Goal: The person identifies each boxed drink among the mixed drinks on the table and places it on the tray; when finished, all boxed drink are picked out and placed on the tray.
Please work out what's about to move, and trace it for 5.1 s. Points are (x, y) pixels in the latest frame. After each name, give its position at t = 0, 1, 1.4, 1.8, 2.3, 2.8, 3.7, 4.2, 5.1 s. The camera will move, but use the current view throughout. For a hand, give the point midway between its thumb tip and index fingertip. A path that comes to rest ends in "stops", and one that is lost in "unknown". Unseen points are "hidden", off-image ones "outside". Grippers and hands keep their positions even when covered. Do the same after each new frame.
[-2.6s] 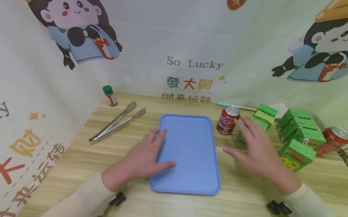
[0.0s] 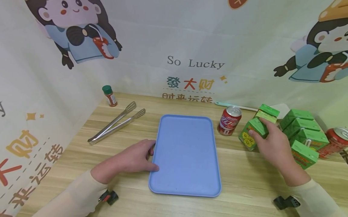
green chrysanthemum tea carton: (252, 133) (251, 135) (249, 136) (244, 139) (239, 137) (218, 134) (185, 120) (176, 117) (171, 115)
right hand: (245, 122) (241, 125) (240, 126) (234, 128) (227, 129) (208, 126) (176, 113) (168, 111) (163, 109)

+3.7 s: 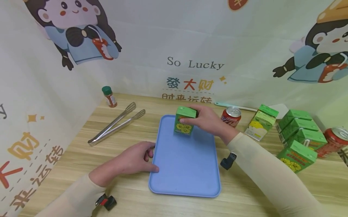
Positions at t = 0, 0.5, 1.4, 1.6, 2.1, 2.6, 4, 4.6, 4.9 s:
green chrysanthemum tea carton: (185, 121) (176, 118) (171, 116) stops
right hand: (176, 114) (168, 111) (163, 110) (163, 109) (163, 108) (163, 108) (178, 109) (190, 121) (198, 127)

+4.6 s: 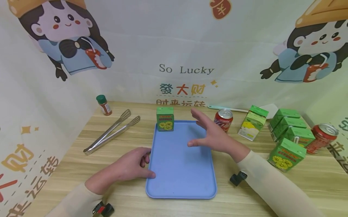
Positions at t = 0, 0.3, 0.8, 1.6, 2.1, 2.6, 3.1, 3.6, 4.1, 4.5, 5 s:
right hand: (184, 124) (192, 130) (207, 137) (223, 134) (230, 127) (234, 126) (236, 126) (236, 125) (238, 122) stops

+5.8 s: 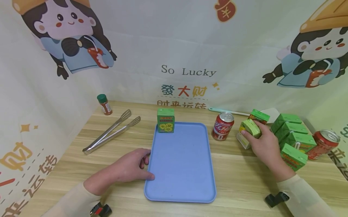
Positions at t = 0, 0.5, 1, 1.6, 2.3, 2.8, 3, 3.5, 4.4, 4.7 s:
light green and white lemon drink carton: (248, 133) (246, 135) (242, 139) (236, 144) (210, 141) (192, 136) (186, 135) (175, 132) (166, 132) (165, 132)
right hand: (239, 124) (238, 126) (234, 129) (226, 133) (201, 131) (183, 128) (177, 126) (168, 124) (159, 124) (158, 123)

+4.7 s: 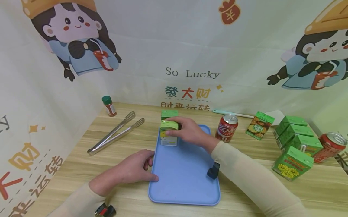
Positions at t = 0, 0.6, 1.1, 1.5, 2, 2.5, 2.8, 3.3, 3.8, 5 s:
right hand: (162, 125) (160, 125) (161, 125) (167, 126) (176, 127) (190, 128) (200, 128) (215, 122) (224, 117) (242, 113)

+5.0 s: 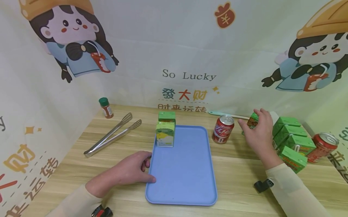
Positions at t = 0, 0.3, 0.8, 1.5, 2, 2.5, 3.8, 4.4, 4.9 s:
green and orange drink carton: (252, 122) (252, 122) (251, 123) (247, 127) (245, 128) (244, 129) (244, 129) (253, 122) (254, 119)
right hand: (238, 114) (240, 115) (241, 117) (243, 118) (240, 118) (236, 118) (234, 119) (244, 112) (245, 109)

